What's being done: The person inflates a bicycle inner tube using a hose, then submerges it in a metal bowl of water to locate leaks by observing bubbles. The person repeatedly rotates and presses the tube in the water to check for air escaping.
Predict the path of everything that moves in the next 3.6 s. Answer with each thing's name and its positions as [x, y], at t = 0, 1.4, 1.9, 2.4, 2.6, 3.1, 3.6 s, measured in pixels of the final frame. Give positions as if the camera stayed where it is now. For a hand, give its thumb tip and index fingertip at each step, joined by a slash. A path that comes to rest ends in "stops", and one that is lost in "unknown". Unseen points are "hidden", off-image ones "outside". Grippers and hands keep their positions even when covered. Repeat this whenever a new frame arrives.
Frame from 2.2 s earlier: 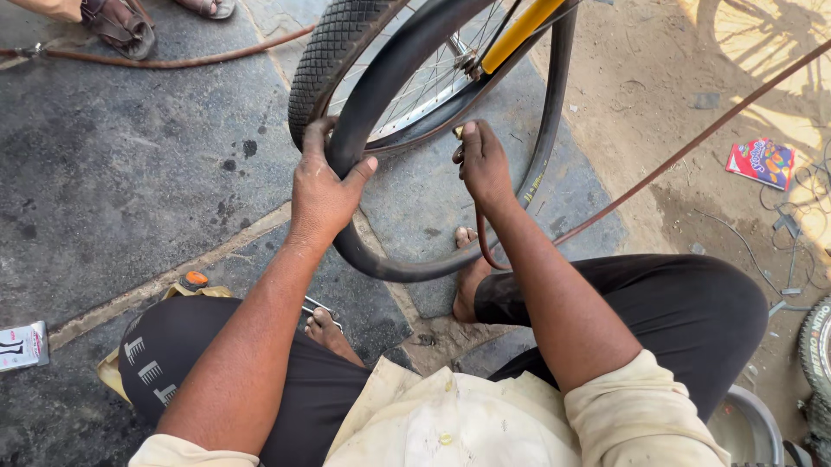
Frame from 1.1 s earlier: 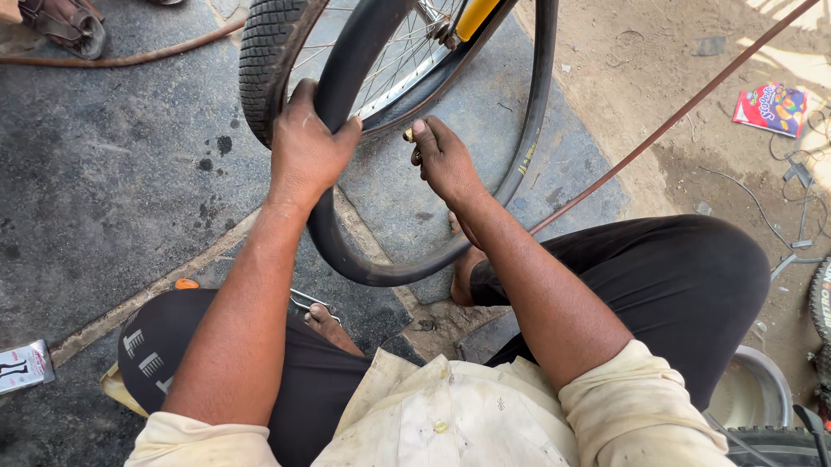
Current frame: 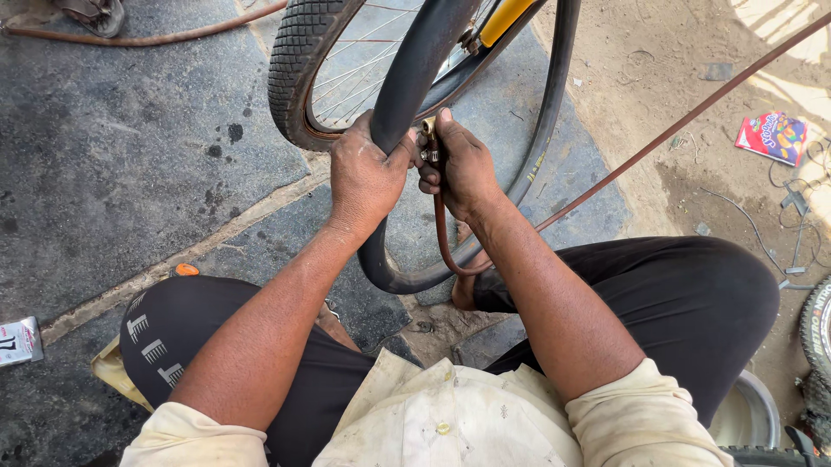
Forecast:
black bicycle inner tube: [403, 91] [404, 87] [402, 88] [368, 80] [344, 40] outside hidden
reddish air hose with brass nozzle: [636, 158] [637, 158] [650, 156] [686, 158] [772, 93] [728, 187] [762, 281]
left hand: [415, 132]/[403, 129] [415, 133]/[400, 120] [412, 134]/[397, 126] [383, 134]/[351, 101] [370, 107]/[327, 64] [261, 73]/[245, 30] unknown
right hand: [447, 111]/[423, 140] [439, 114]/[410, 136] [435, 113]/[404, 133] [500, 117]/[518, 100] [662, 134]/[677, 118] [630, 262]/[629, 259] [681, 299]/[696, 296]

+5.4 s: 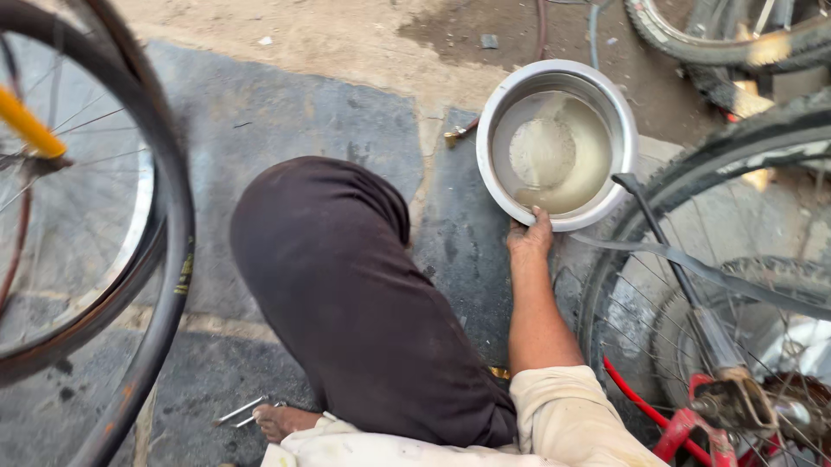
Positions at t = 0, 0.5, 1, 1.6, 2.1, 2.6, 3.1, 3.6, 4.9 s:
black bicycle inner tube: [179, 221] [164, 335] [282, 290] [302, 348] [325, 252] [292, 202] [255, 193] [252, 201] [253, 202]
round metal bowl of water: [556, 145] [430, 121] [310, 173] [253, 200] [247, 196] stops
left hand: outside/[59, 449] outside outside [283, 400]/[279, 360] [305, 293]/[296, 265] [285, 238]/[269, 208] [215, 256]/[216, 231] [228, 251]/[225, 227] [236, 271]/[224, 238]
right hand: [538, 199]/[543, 195] [453, 184]/[443, 178] [376, 190]/[369, 187] [347, 174]/[343, 171] [366, 127]/[365, 112] [321, 194]/[298, 172] [309, 147]/[284, 123] [300, 167]/[277, 170] [293, 177]/[293, 168]

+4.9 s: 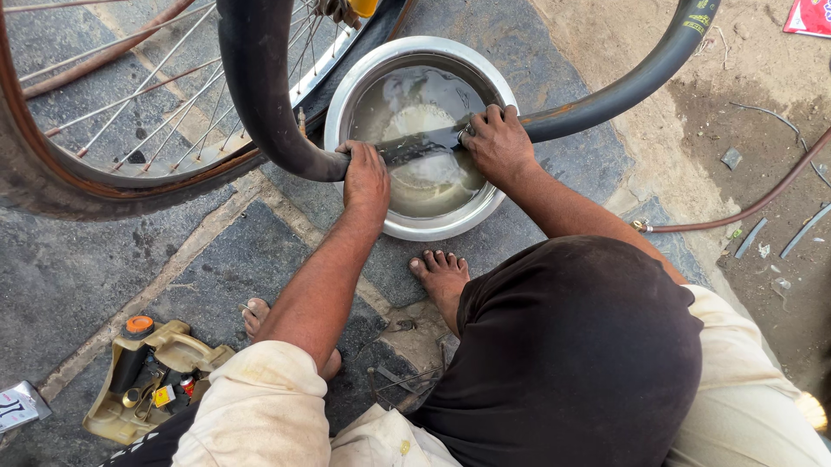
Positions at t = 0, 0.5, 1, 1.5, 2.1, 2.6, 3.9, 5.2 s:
left hand: [357, 203]/[367, 162] [357, 202]/[365, 158] [361, 187]/[369, 153] [355, 186]/[384, 161] [366, 176]/[374, 154] [372, 183]/[370, 161] [368, 189]/[373, 162] [364, 187]/[369, 164]
right hand: [471, 152]/[475, 141] [475, 149]/[471, 137] [476, 158]/[460, 137] [485, 158]/[473, 128] [484, 150]/[468, 138] [477, 155]/[478, 147] [476, 153]/[470, 143] [494, 130]/[461, 130]

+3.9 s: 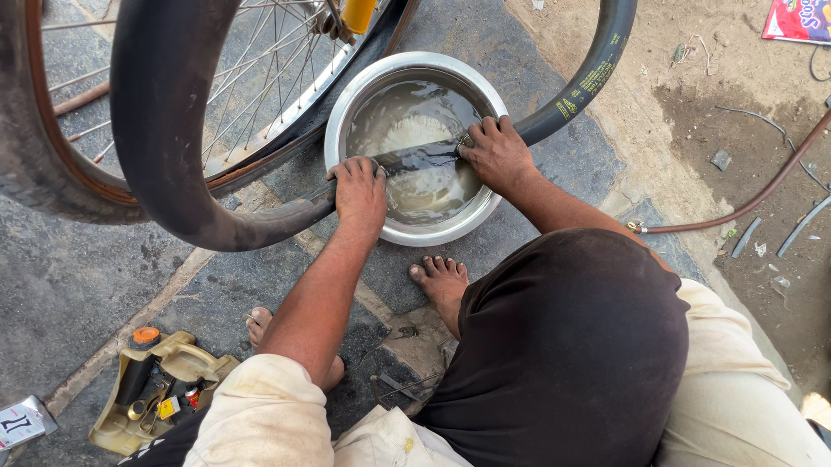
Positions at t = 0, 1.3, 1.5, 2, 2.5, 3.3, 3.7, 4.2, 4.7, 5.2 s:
black bicycle inner tube: [418, 157] [417, 158] [419, 154] [418, 157] [419, 157] [419, 156] [412, 164] [406, 196] [423, 162] [420, 162]
left hand: [371, 197]/[374, 172] [366, 195]/[371, 174] [372, 193]/[373, 177] [375, 211]/[370, 183] [374, 215]/[372, 183] [372, 220]/[369, 185] [364, 212]/[374, 188] [378, 241]/[396, 201] [386, 217]/[388, 194] [394, 213]/[388, 189]
right hand: [473, 159]/[468, 150] [490, 137]/[459, 138] [480, 140]/[460, 136] [468, 147]/[469, 133] [466, 150]/[470, 138] [467, 147]/[465, 137] [472, 147]/[453, 139] [433, 178]/[418, 166] [483, 125]/[452, 126] [458, 125]/[443, 122]

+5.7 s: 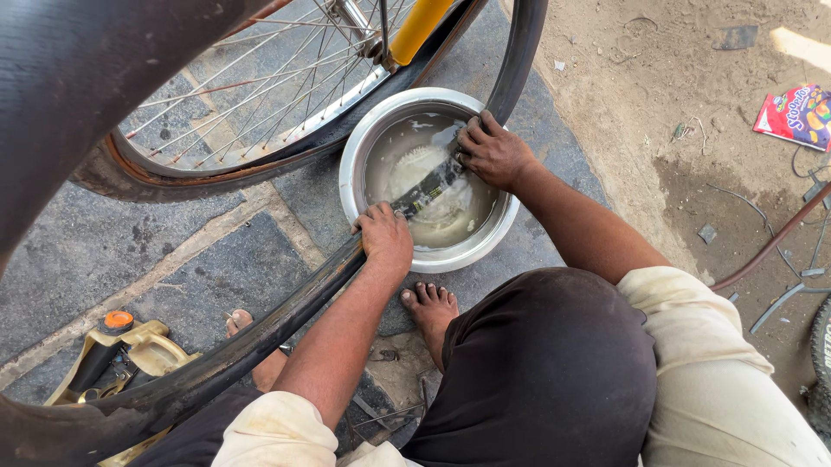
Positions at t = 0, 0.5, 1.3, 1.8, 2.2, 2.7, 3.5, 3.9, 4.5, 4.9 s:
black bicycle inner tube: [427, 189] [428, 189] [428, 188] [410, 215] [373, 165] [375, 166] [383, 151] [394, 143] [394, 148] [396, 156]
left hand: [397, 237]/[388, 216] [398, 242]/[389, 218] [393, 235]/[395, 213] [298, 252]/[296, 244] [224, 136]/[220, 151] [236, 126]/[219, 130] [246, 116]/[226, 100] [243, 107]/[224, 85] [251, 96]/[230, 58] [261, 104]/[243, 70]
right hand: [466, 165]/[460, 153] [470, 166]/[464, 156] [473, 164]/[457, 159] [507, 55]/[507, 22] outside outside outside outside outside outside

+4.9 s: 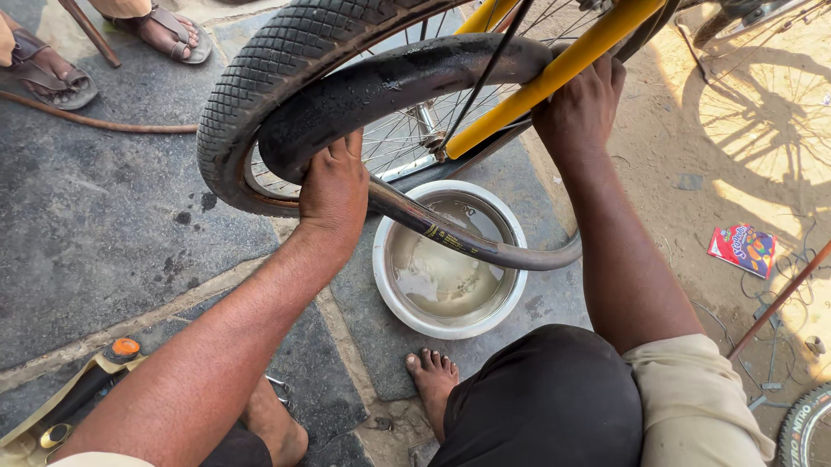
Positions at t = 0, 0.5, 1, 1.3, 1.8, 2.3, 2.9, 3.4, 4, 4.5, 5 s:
black bicycle inner tube: [439, 231] [436, 254] [450, 288] [451, 274] [448, 268] [444, 270] [445, 269] [445, 269] [441, 271] [446, 269] [446, 266]
left hand: [339, 174]/[333, 147] [322, 176]/[334, 145] [378, 296]/[415, 279] [381, 270]/[405, 259] [403, 264]/[405, 253] [401, 274]/[397, 259] [399, 277]/[398, 258] [395, 281]/[398, 258] [386, 278]/[403, 262] [373, 270]/[402, 261] [396, 266]/[402, 258]
right hand: [535, 87]/[551, 71] [512, 245]/[525, 208] [488, 298]/[490, 271] [519, 299]/[504, 276] [500, 294]/[484, 278] [489, 291]/[487, 281] [487, 291]/[488, 285] [488, 291]/[486, 283] [497, 295]/[475, 279] [502, 284]/[491, 259] [503, 280]/[485, 271]

